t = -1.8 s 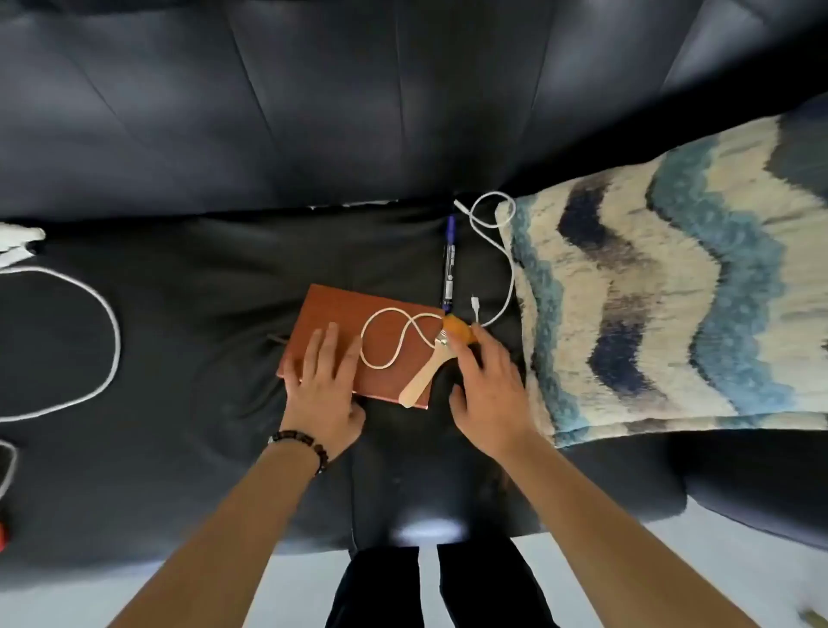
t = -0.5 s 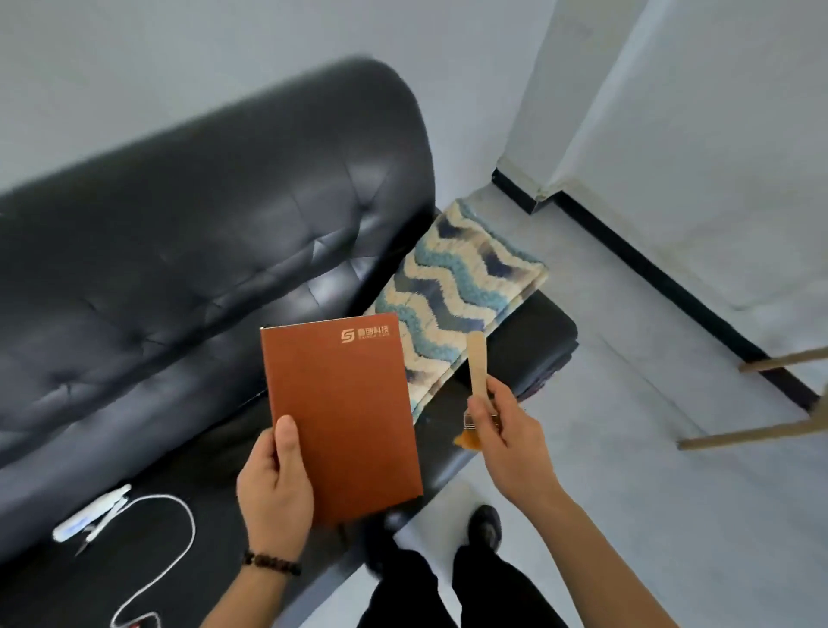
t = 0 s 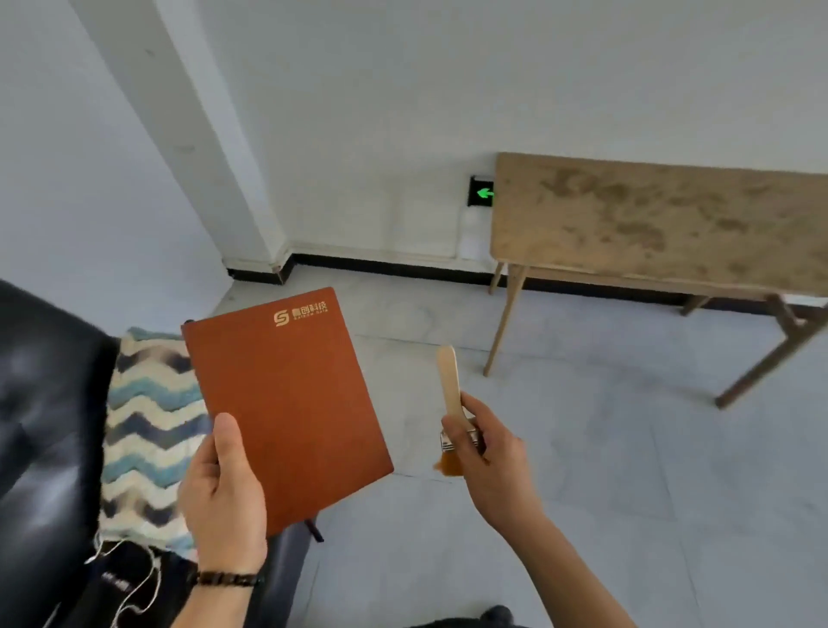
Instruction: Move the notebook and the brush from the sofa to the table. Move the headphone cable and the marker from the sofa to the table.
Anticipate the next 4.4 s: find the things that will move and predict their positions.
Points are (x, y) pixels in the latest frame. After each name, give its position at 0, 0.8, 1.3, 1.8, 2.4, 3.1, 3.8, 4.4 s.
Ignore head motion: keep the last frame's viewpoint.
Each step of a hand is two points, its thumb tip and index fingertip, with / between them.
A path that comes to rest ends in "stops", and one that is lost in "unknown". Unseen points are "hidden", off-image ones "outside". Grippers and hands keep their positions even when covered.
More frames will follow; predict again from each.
brown notebook: (287, 408) outside outside outside outside outside outside hidden
wooden-handled paint brush: (453, 414) outside outside outside outside outside outside hidden
left hand: (221, 417)/(260, 434) (824, 218)/outside outside outside outside outside/(822, 190) outside outside
right hand: (449, 420)/(448, 394) outside outside outside outside outside outside outside

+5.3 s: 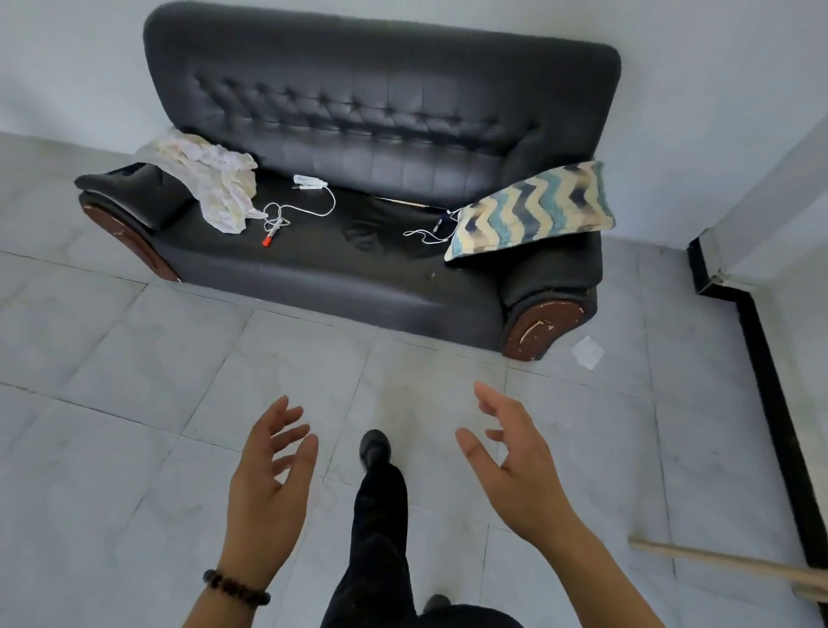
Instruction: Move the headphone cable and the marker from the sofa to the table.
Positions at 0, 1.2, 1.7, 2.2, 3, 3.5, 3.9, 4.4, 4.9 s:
white headphone cable: (431, 233) (431, 233) (431, 233) (437, 243) (455, 151) (478, 71) (497, 118) (520, 413) outside
blue marker: (437, 225) (437, 225) (437, 225) (437, 225) (390, 134) (408, 32) (478, 66) (588, 246) outside
left hand: (312, 441)/(293, 399) (401, 161)/(398, 151) (396, 236)/(393, 231) (441, 233)/(430, 233) (391, 149)/(391, 153) (398, 51)/(400, 56) (453, 79)/(455, 82) (533, 250)/(537, 264) (738, 590)/(732, 597)
right hand: (463, 431)/(476, 384) (445, 169)/(450, 162) (423, 241)/(440, 235) (422, 247)/(433, 248) (453, 152)/(448, 164) (485, 56)/(475, 61) (495, 111)/(497, 114) (496, 385)/(522, 387) outside

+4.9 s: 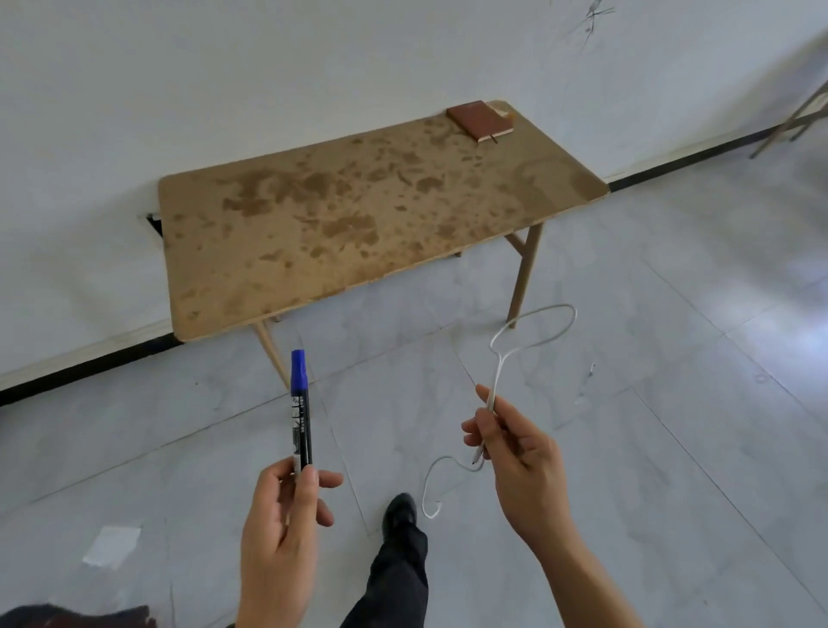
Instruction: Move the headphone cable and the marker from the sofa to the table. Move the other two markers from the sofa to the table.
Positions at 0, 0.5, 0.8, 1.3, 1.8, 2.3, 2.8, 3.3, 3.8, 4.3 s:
white headphone cable: (494, 395) (592, 147) (601, 86) outside (483, 105) (485, 123) stops
blue marker: (300, 412) (482, 127) (506, 78) (480, 19) (463, 71) (459, 115) (466, 130) (460, 127) stops
left hand: (310, 471)/(318, 468) (477, 158)/(477, 173) (510, 101)/(507, 115) (487, 38)/(488, 45) (469, 85)/(471, 89) (464, 122)/(461, 132) (473, 139)/(468, 142) (468, 115)/(463, 118) (490, 85)/(469, 84) (595, 185)/(578, 183)
right hand: (482, 418)/(475, 392) (585, 166)/(581, 149) (598, 95)/(594, 81) outside (507, 98)/(500, 104) (512, 126)/(508, 132) (512, 128)/(511, 133) (512, 111)/(512, 113) (552, 84)/(548, 72) (559, 141)/(548, 126)

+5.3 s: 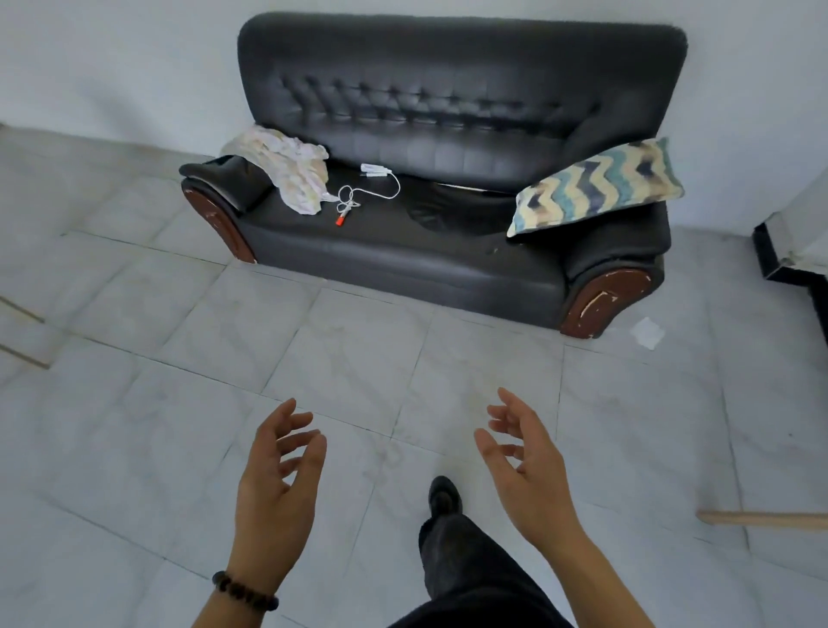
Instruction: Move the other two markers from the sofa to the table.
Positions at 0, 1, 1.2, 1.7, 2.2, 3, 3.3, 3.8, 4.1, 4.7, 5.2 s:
white marker with red cap: (343, 214) (343, 214) (343, 214) (343, 214) (348, 210) (331, 185) (323, 160) (306, 55) (306, 68) (332, 51) (419, 89)
white marker with black cap: hidden (372, 175) (372, 175) (372, 175) (372, 175) (365, 186) (365, 162) (358, 72) (341, 73) (355, 91) (403, 180)
white charging cable: (366, 194) (366, 194) (366, 194) (366, 194) (366, 194) (366, 194) (343, 165) (313, 67) (310, 78) (311, 75) hidden
left hand: (318, 440)/(300, 403) (258, 97)/(254, 85) (281, 99)/(278, 92) (316, 159)/(316, 156) (348, 212)/(345, 211) (341, 190)/(330, 186) (327, 159)/(325, 161) (309, 57)/(307, 54) (307, 70)/(306, 67) (331, 59)/(335, 57) (411, 100)/(422, 97)
right hand: (481, 432)/(498, 390) (337, 106)/(348, 92) (347, 109)/(358, 98) (353, 146)/(359, 141) (369, 176)/(374, 168) (365, 184)/(368, 184) (363, 160)/(366, 161) (354, 66)/(361, 71) (336, 67)/(344, 72) (348, 86)/(358, 92) (394, 180)/(402, 178)

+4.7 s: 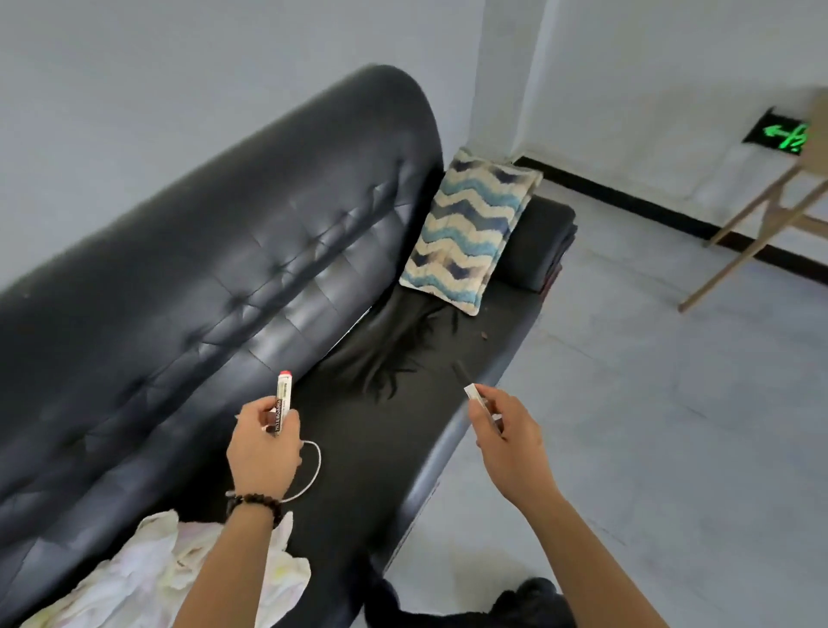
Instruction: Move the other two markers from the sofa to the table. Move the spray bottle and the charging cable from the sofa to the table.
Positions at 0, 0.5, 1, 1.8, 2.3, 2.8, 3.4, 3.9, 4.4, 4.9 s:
white marker with red cap: (282, 401) (737, 292) outside outside outside outside outside outside hidden hidden
white marker with black cap: (475, 394) outside outside outside outside outside outside outside hidden hidden
white charging cable: (308, 473) hidden hidden hidden hidden hidden hidden hidden (281, 458) (281, 458)
left hand: (290, 412)/(281, 402) (724, 311)/(713, 296) outside outside outside outside outside outside outside outside
right hand: (475, 400)/(471, 388) outside outside outside outside outside outside outside outside outside

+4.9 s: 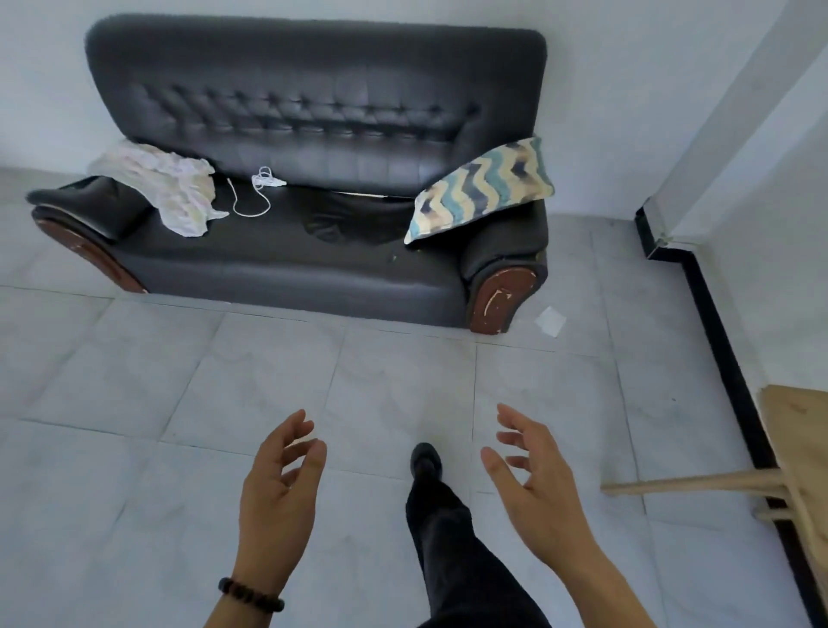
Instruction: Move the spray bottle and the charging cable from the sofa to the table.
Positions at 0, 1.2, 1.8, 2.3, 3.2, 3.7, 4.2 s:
white spray bottle: (268, 181) (268, 181) (268, 181) (268, 181) (269, 186) (245, 192) (180, 124)
white charging cable: (254, 198) (254, 198) (254, 198) (254, 198) (257, 219) (250, 219) (208, 147)
left hand: (320, 445)/(308, 413) (142, 85)/(134, 71) (158, 96)/(159, 86) (220, 192)/(222, 191) (264, 193)/(265, 182) (240, 195)/(239, 196) (173, 126)/(178, 128)
right hand: (487, 450)/(497, 407) (223, 103)/(224, 89) (208, 109)/(213, 104) (244, 170)/(257, 165) (255, 215)/(265, 217) (249, 216)/(254, 220) (203, 151)/(203, 145)

